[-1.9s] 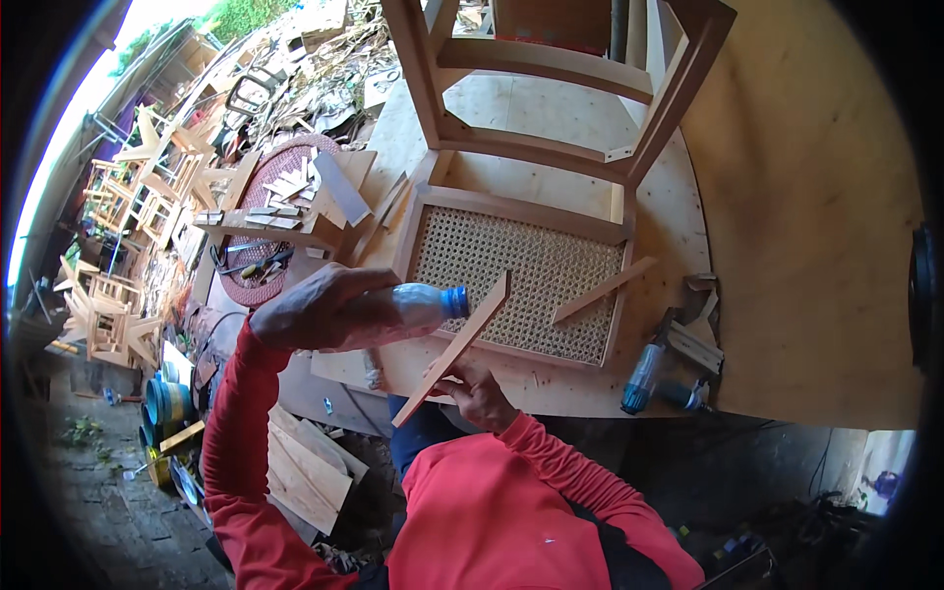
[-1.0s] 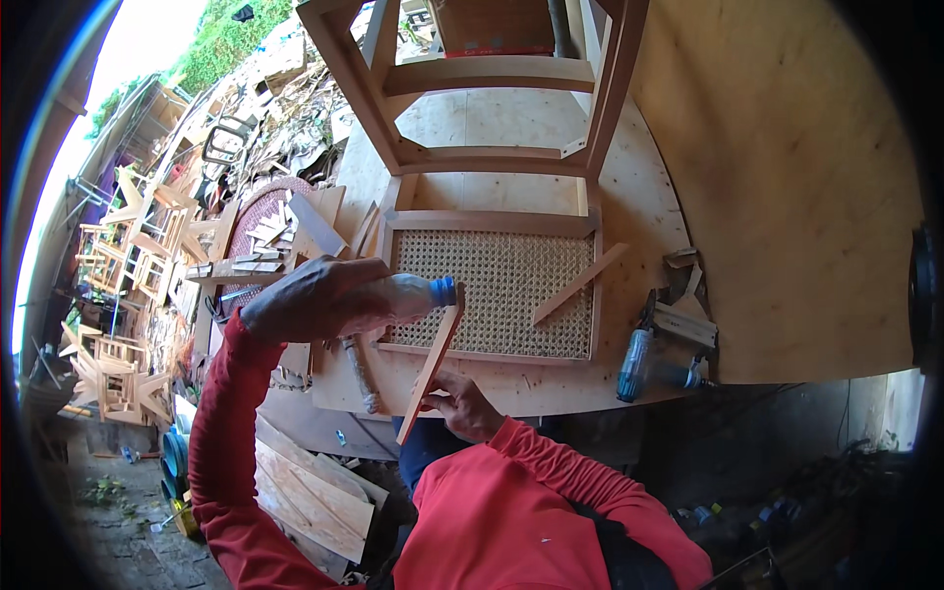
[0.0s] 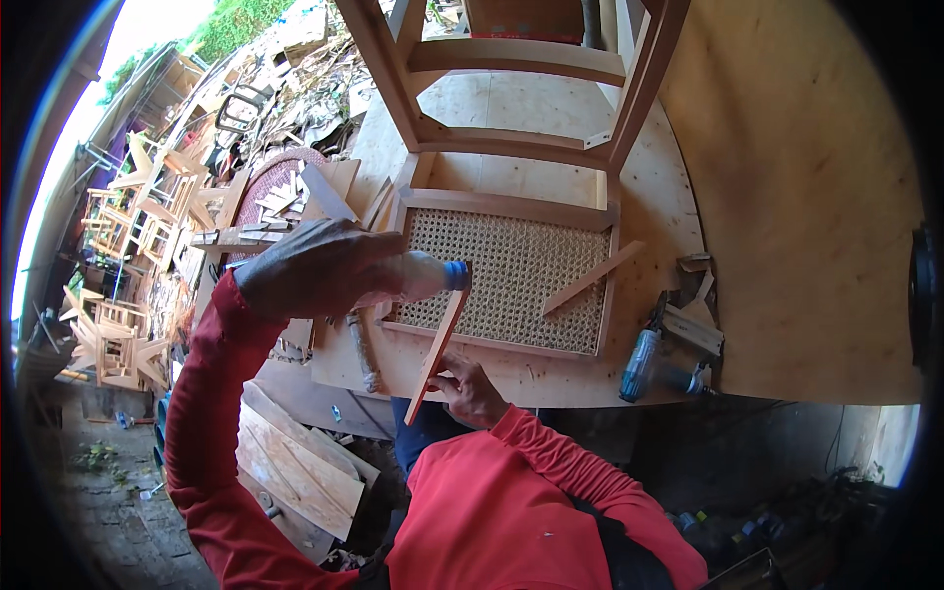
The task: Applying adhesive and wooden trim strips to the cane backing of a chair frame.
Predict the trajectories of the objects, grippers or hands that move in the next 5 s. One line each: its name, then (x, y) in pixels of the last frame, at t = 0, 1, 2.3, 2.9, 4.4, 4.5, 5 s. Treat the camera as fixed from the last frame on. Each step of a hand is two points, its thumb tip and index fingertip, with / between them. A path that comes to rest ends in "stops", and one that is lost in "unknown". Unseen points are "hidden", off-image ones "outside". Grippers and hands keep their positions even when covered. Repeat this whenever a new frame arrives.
plastic glue bottle with blue cap: (413, 276) (432, 287) (422, 325) (410, 332) (381, 349) (380, 351) (369, 355)
long mitered wooden trim strip: (440, 342) (457, 336) (479, 324) (488, 312) (540, 283) stops
left hand: (396, 294)/(386, 269) (411, 298)/(417, 270) (419, 325)/(411, 305) (411, 333)/(402, 313) (370, 347)/(374, 336) (369, 348)/(372, 338) (362, 358)/(359, 350)
right hand: (430, 380)/(430, 370) (440, 368)/(433, 357) (456, 352)/(448, 339) (468, 339)/(461, 327) (525, 302)/(518, 282) (526, 302)/(519, 280) (539, 294)/(533, 277)

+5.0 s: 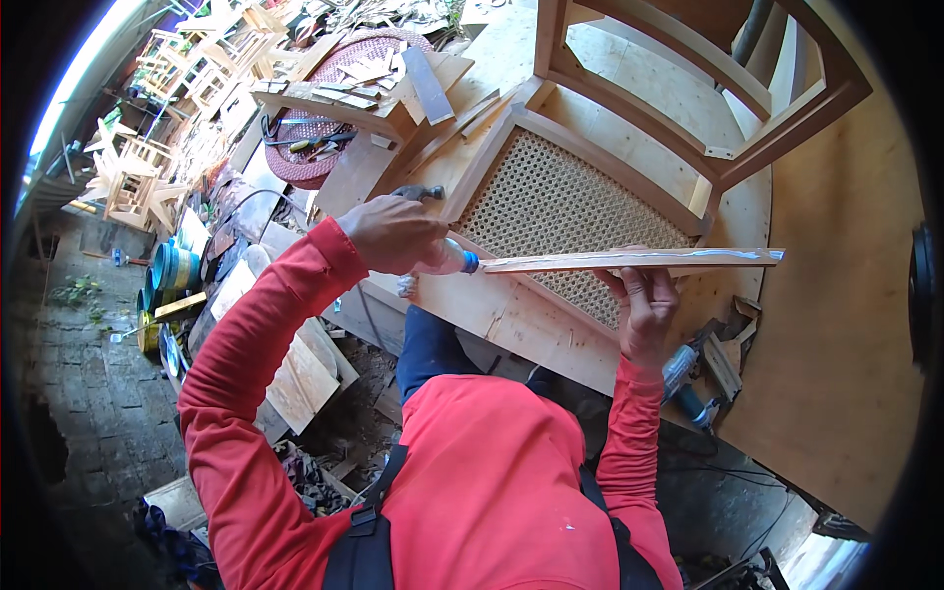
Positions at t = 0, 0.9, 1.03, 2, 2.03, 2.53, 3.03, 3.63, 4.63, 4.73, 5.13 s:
plastic glue bottle with blue cap: (440, 257) (355, 209) (361, 227) stops
long mitered wooden trim strip: (631, 260) (630, 266) (624, 264) (609, 273) (611, 273) (592, 289) (571, 279) (553, 281) (544, 284) (538, 278) (545, 283)
left hand: (418, 257)/(418, 247) (342, 195)/(347, 191) (350, 217)/(356, 217) (458, 266)/(460, 252) (481, 278)/(487, 264) (571, 307)/(594, 286) (553, 281)/(570, 268) (533, 277)/(549, 264) (518, 277)/(536, 262) stops
right hand: (629, 267)/(631, 248) (636, 276)/(640, 261) (631, 276)/(636, 259) (624, 278)/(625, 270) (621, 278)/(622, 271) (619, 296)/(610, 295) (589, 308)/(594, 288) (575, 293)/(574, 279) (560, 299)/(560, 287) (551, 294)/(552, 282) (551, 297)/(554, 284)

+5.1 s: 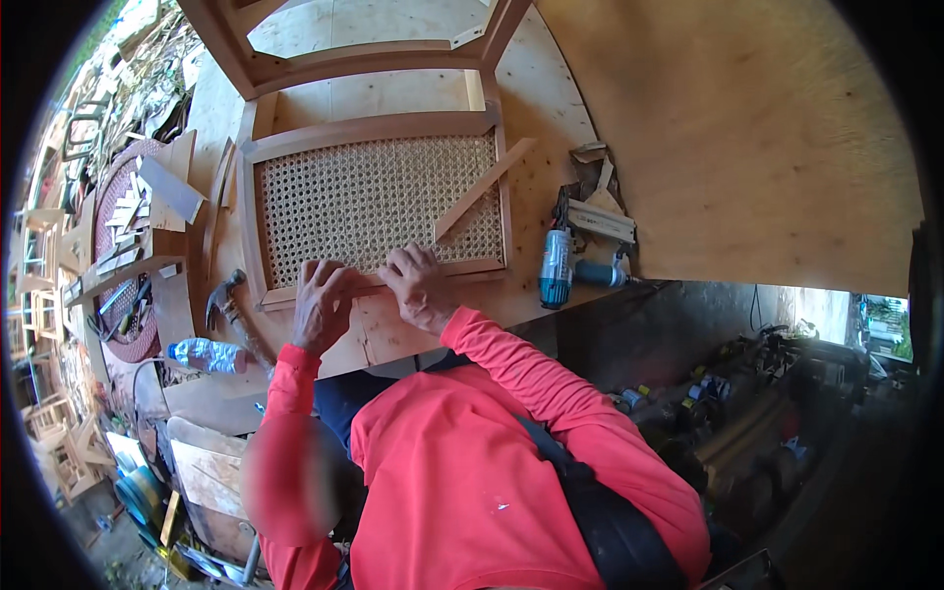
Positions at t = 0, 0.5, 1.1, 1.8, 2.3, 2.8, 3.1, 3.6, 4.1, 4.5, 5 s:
right hand: (394, 287)/(387, 274) (454, 291)/(463, 261) (472, 286)/(480, 259) (496, 273)/(504, 254) (494, 273)/(499, 249) (487, 270)/(492, 254) (492, 268)/(497, 253) (500, 306)/(506, 303) (474, 333)/(479, 316) (464, 332)/(467, 302) (459, 325)/(462, 292)

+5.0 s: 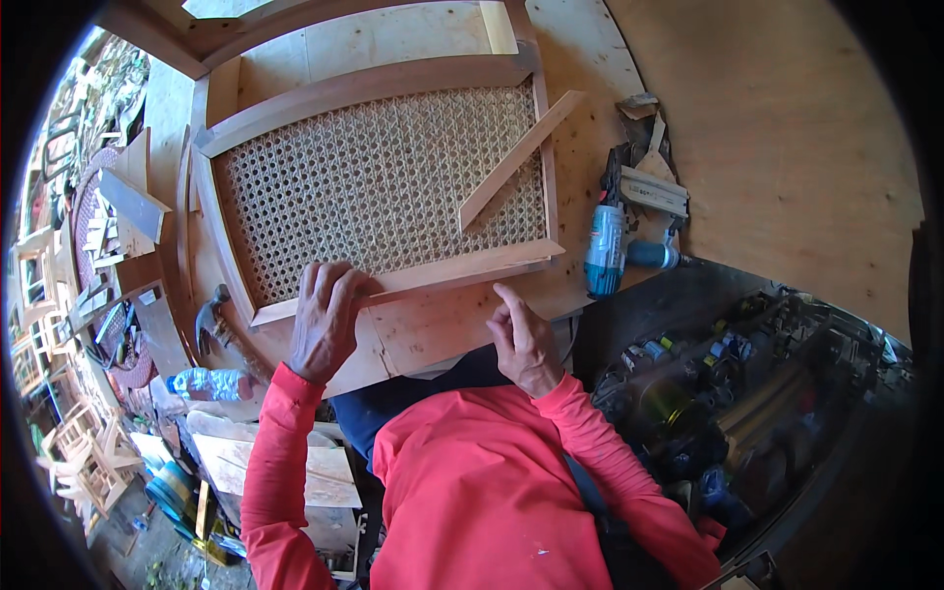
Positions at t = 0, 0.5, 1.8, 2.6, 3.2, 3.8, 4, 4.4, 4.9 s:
long mitered wooden trim strip: (407, 280) (417, 288) (408, 277) (502, 342) (541, 345) (548, 347) (550, 346) (522, 334) (528, 338)
left hand: (355, 299)/(361, 273) (355, 308)/(359, 282) (358, 297)/(360, 278) (484, 367)/(494, 347) (482, 255)/(515, 249) (478, 251)/(510, 247) (481, 255)/(511, 252) (489, 258)/(506, 251) (524, 218)/(527, 214)
right hand: (494, 322)/(498, 285) (501, 333)/(509, 309) (570, 256)/(574, 247) (530, 323)/(514, 348) (523, 356)/(515, 349) (526, 359)/(518, 348) (527, 361)/(518, 349) (496, 349)/(494, 328) (499, 356)/(499, 331)

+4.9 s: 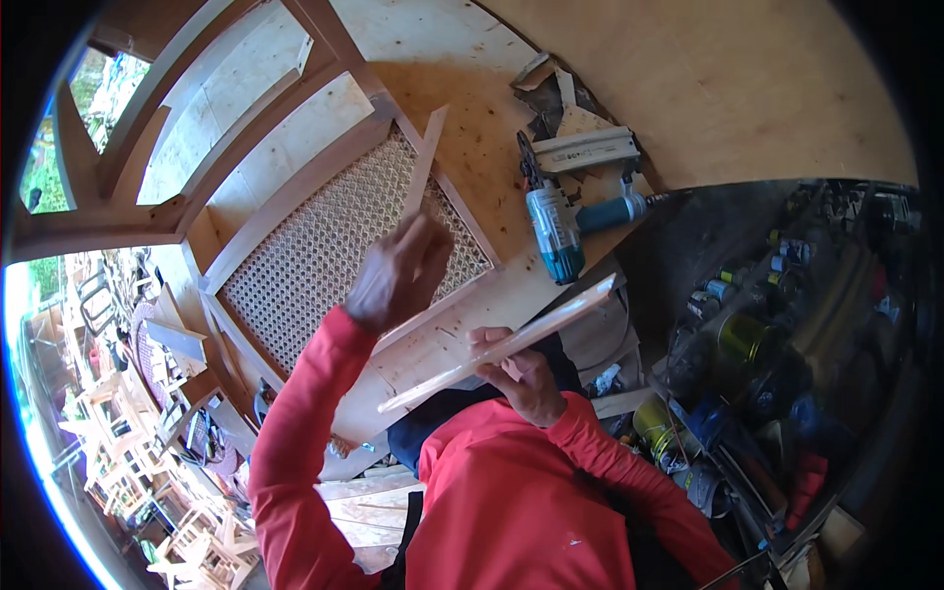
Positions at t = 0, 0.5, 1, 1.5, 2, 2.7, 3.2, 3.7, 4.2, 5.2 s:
long mitered wooden trim strip: (504, 347) (508, 361) (478, 346) (477, 331) (495, 319) (455, 348) (470, 354) (499, 337) (510, 322) (519, 316)
chisel with yellow and black handle: hidden hidden (217, 428) (217, 428) (223, 420) (281, 429) (377, 339) (393, 335) (407, 330) (402, 328)
left hand: (437, 250)/(436, 246) (386, 381)/(386, 372) (225, 433)/(224, 435) (230, 455)/(227, 454) (225, 438)/(214, 431) (278, 447)/(279, 434) (356, 359)/(366, 331) (370, 357)/(380, 322) (381, 352)/(396, 319) (377, 346)/(396, 318)
right hand: (480, 371)/(475, 348) (489, 379)/(481, 358) (503, 337)/(483, 318) (505, 320)/(487, 301) (519, 295)/(500, 281) (473, 342)/(461, 316) (462, 366)/(451, 349) (485, 351)/(480, 335) (502, 332)/(495, 317) (500, 337)/(497, 318)

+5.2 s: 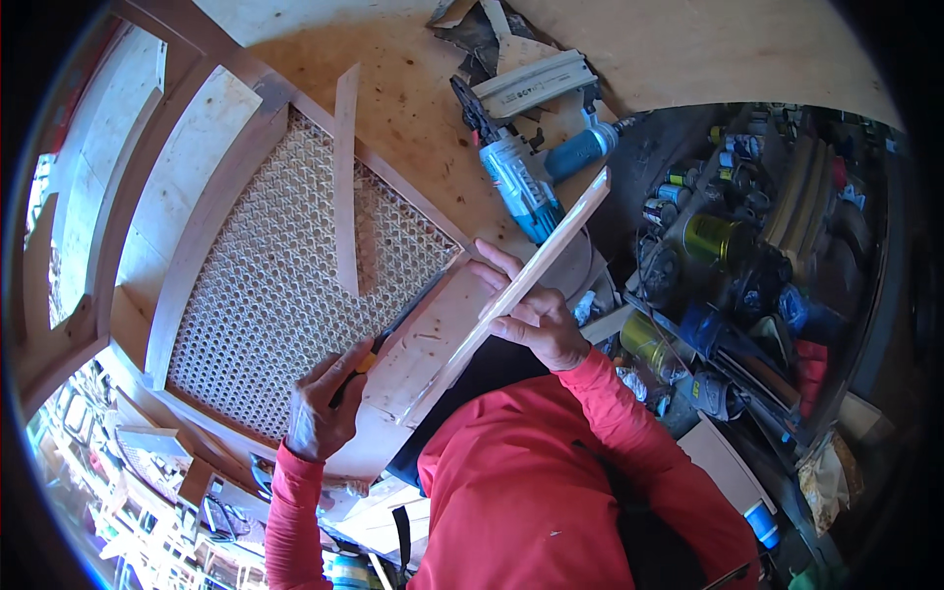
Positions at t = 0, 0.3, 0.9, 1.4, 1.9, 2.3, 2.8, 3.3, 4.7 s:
long mitered wooden trim strip: (509, 299) (507, 301) (509, 300) (509, 299) (503, 304) (505, 300) (502, 295) (516, 299) (499, 267)
chisel with yellow and black handle: (376, 348) (388, 346) (383, 352) (371, 355) (355, 344) (368, 347) (363, 362) (348, 407) (226, 547)
left hand: (357, 380)/(366, 342) (373, 379)/(378, 339) (369, 382)/(373, 345) (355, 389)/(357, 351) (350, 381)/(347, 349) (349, 381)/(350, 349) (342, 400)/(347, 362) (342, 439)/(329, 421) (239, 493)/(240, 499)
right hand: (494, 329)/(484, 308) (495, 326)/(482, 291) (500, 324)/(486, 294) (499, 324)/(485, 303) (496, 326)/(488, 312) (497, 318)/(484, 299) (493, 312)/(479, 255) (508, 318)/(487, 265) (540, 239)/(505, 208)

